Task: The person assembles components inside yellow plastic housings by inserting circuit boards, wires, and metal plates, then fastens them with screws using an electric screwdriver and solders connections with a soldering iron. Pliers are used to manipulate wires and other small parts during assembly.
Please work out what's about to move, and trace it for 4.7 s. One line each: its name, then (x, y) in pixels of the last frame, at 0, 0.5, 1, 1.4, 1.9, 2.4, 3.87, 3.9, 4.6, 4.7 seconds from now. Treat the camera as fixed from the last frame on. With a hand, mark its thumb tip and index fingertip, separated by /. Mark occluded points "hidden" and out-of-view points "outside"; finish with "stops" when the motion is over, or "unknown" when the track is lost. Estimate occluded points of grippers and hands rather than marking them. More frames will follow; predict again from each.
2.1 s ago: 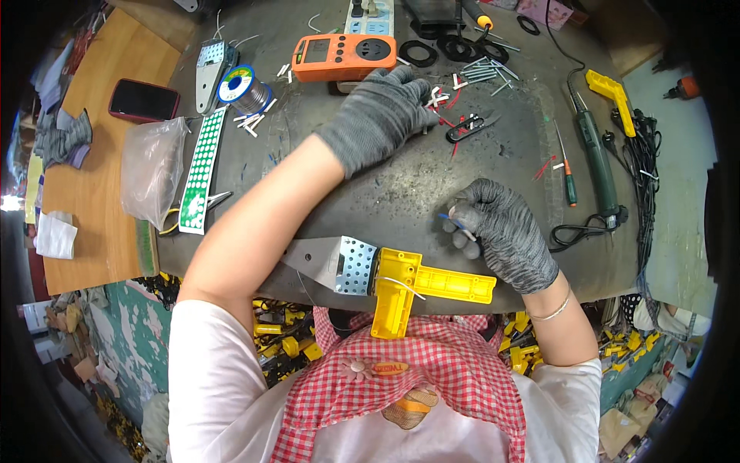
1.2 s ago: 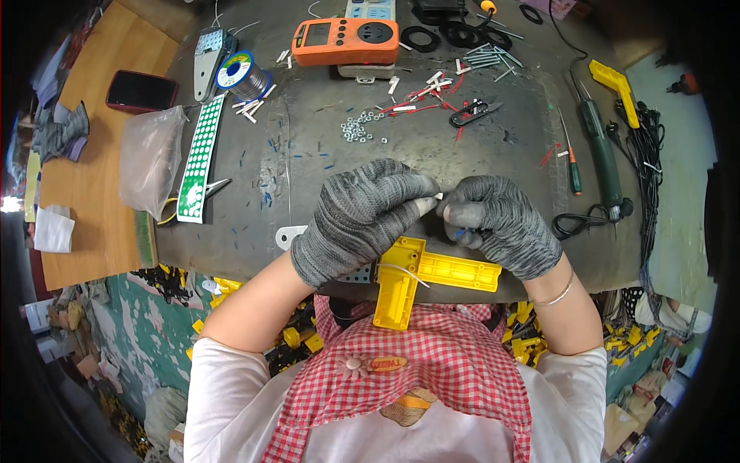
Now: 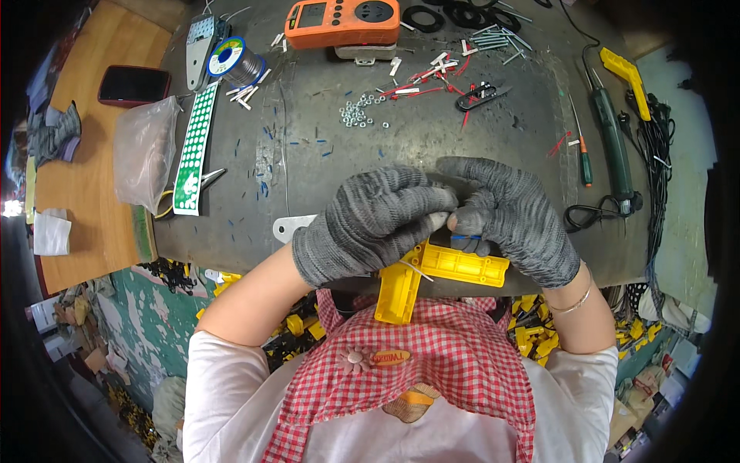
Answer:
yellow housing with metal heating plate: (402, 266) (402, 266) (402, 266) (402, 266) (402, 266) (387, 252) (393, 237) stops
black power cord: (579, 215) (592, 223) (578, 219) (572, 227) (580, 241) (551, 221) (612, 230) (614, 230) (594, 240) (590, 239)
red indicator light with wire leads: hidden hidden hidden hidden hidden hidden hidden hidden (429, 117) (426, 144)
white insulating sleeve: hidden hidden (425, 219) (463, 215) hidden hidden hidden hidden hidden hidden
left hand: (437, 225)/(448, 206) (434, 223)/(443, 201) (431, 208)/(438, 179) (438, 219)/(438, 193) (375, 233)/(365, 214) (378, 281)/(382, 210) (400, 103)/(386, 90) (401, 101)/(387, 87) (410, 151)/(400, 145) (418, 160)/(410, 155)
right hand: (453, 226)/(449, 208) (481, 231)/(472, 231) (444, 216)/(443, 206) (436, 243)/(442, 214) (457, 249)/(454, 227) (393, 278)/(401, 261) (501, 207)/(484, 190) (490, 204)/(474, 186) (459, 117)/(449, 127) (436, 140)/(439, 144)

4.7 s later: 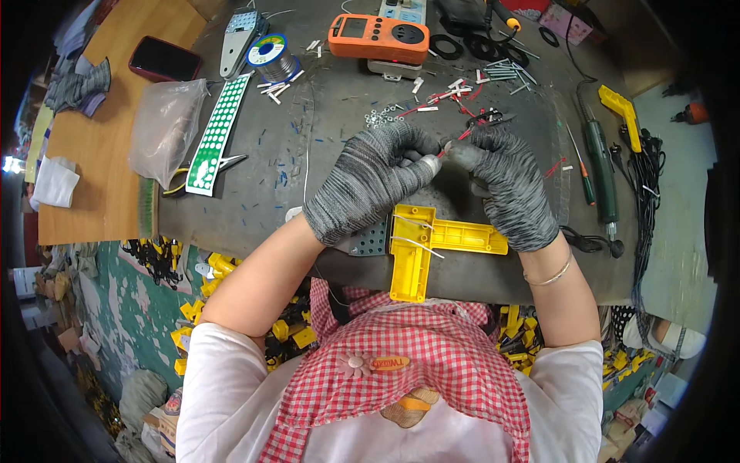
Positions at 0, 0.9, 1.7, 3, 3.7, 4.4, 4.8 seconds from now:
yellow housing with metal heating plate: (405, 233) (405, 232) (413, 235) (424, 238) (419, 240) (413, 237) (412, 239)
black power cord: (580, 241) (571, 258) (567, 238) (585, 244) (565, 237) (560, 228) (562, 226)
red indicator light with wire leads: (443, 152) (386, 207) (434, 205) (429, 205) (435, 207) hidden hidden
left hand: (436, 164)/(427, 161) (373, 218)/(391, 188) (424, 218)/(423, 200) (425, 218)/(423, 205) (427, 222)/(423, 206) (420, 216)/(417, 200) (420, 218)/(416, 208)
right hand: (453, 148)/(453, 154) (440, 246)/(438, 220) (439, 198)/(438, 195) (462, 192)/(454, 196) (447, 212)/(449, 200) (451, 224)/(447, 209) (443, 224)/(443, 219)

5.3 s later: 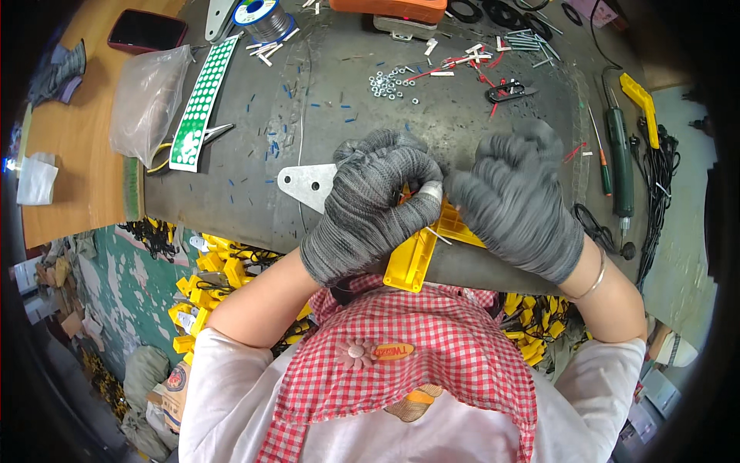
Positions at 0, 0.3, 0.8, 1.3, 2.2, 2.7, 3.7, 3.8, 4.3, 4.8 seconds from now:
red indicator light with wire leads: hidden (434, 179) hidden hidden (418, 225) (418, 227) hidden hidden (399, 232) (399, 232)
left hand: (428, 200)/(426, 182) (430, 203)/(434, 180) (406, 244)/(433, 232) (433, 243)/(447, 226) (437, 227)/(444, 203) (439, 233)/(443, 214) (427, 247)/(439, 234) (424, 250)/(437, 234) (380, 254)/(405, 206) (325, 293)/(338, 283)
right hand: (457, 205)/(462, 179) (458, 186)/(458, 172) (476, 197)/(476, 178) (464, 244)/(471, 221) (470, 234)/(478, 220) (470, 238)/(476, 225) (468, 256)/(467, 228) (466, 262)/(464, 237) (480, 252)/(483, 214) outside

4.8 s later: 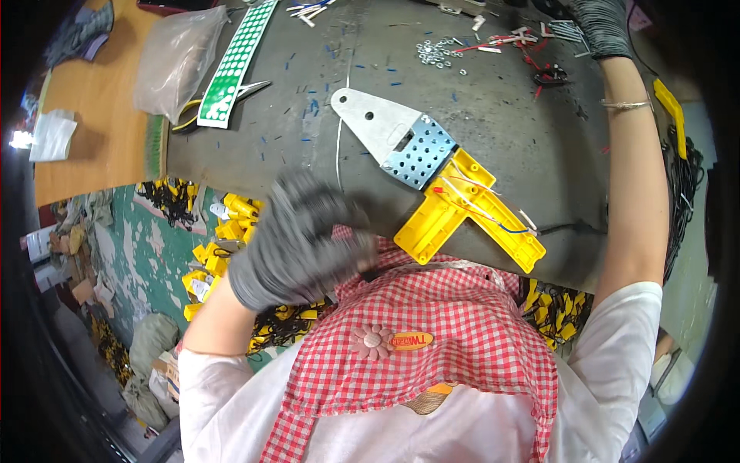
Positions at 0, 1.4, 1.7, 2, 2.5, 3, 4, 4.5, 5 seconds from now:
yellow housing with metal heating plate: (445, 183) (445, 183) (445, 183) (445, 183) (445, 183) (445, 183) (462, 179) (444, 185) (455, 185)
black and orange soldering iron: hidden (543, 93) (544, 96) (558, 104) (544, 114) (573, 75) (679, 97) outside outside
left hand: (355, 262)/(371, 251) (462, 161)/(466, 152) (459, 173)/(461, 160) (469, 205)/(473, 184) (467, 197)/(469, 180) (267, 155)/(259, 130) (412, 199)/(434, 120) (393, 213)/(408, 132) (476, 180)/(480, 151)

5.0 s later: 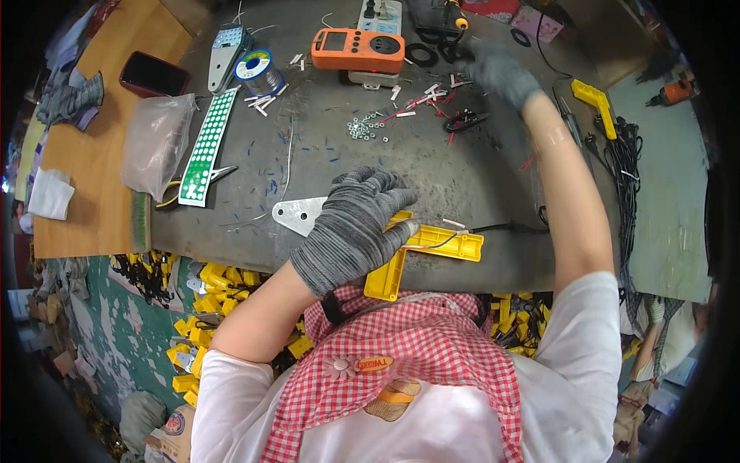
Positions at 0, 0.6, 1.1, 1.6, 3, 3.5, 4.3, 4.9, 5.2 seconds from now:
yellow housing with metal heating plate: (393, 231) (405, 237) (400, 235) (394, 252) (385, 232) (383, 228) (387, 229) (381, 243) (381, 243)
green and orange screwdriver: (561, 166) (561, 166) (561, 166) (561, 166) (561, 166) (561, 166) (529, 163) hidden hidden
white insulating sleeve: (453, 223) hidden hidden hidden (396, 206) (395, 209) (415, 204) stops
left hand: (410, 224)/(409, 201) (402, 222)/(401, 206) (367, 207)/(367, 198) (383, 231)/(375, 221) (387, 273)/(403, 258) (388, 276)/(403, 258) (389, 269)/(403, 257) (391, 266)/(391, 211) (476, 246)/(452, 193)
right hand: (456, 66)/(459, 55) (433, 222)/(435, 214) (425, 232)/(420, 213) (398, 234)/(398, 224) (417, 223)/(410, 204) (409, 230)/(403, 216) (542, 194)/(538, 165) (431, 250)/(418, 229) (377, 275)/(363, 257)

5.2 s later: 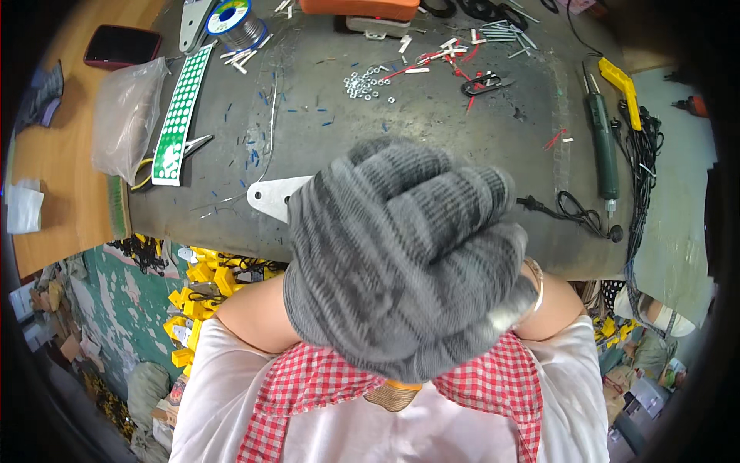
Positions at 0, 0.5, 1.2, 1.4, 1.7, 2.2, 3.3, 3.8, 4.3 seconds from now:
yellow housing with metal heating plate: (283, 199) (385, 227) (414, 222) (418, 224) (414, 223) (403, 220) (377, 216) (381, 204) (392, 204)
black power cord: (570, 210) (570, 210) (580, 231) (571, 241) (573, 238) (554, 223) stops
yellow plastic housing cover: (622, 86) (622, 86) (622, 86) (622, 86) (622, 86) (622, 86) (631, 82) (580, 64) (564, 62)
left hand: (513, 281)/(499, 217) (387, 270)/(377, 153) (465, 240)/(451, 166) (450, 245)/(446, 200) (443, 230)/(440, 200) (422, 229)/(421, 211) (388, 274)/(390, 267) (392, 263)/(398, 249) (399, 262)/(403, 252)
right hand: (379, 287)/(362, 262) (526, 219)/(492, 195) (534, 236)/(538, 218) (507, 239)/(505, 224) (509, 232)/(505, 221) (463, 232)/(464, 217) (619, 98)/(631, 102) (582, 130)/(602, 103) (571, 104)/(580, 89)

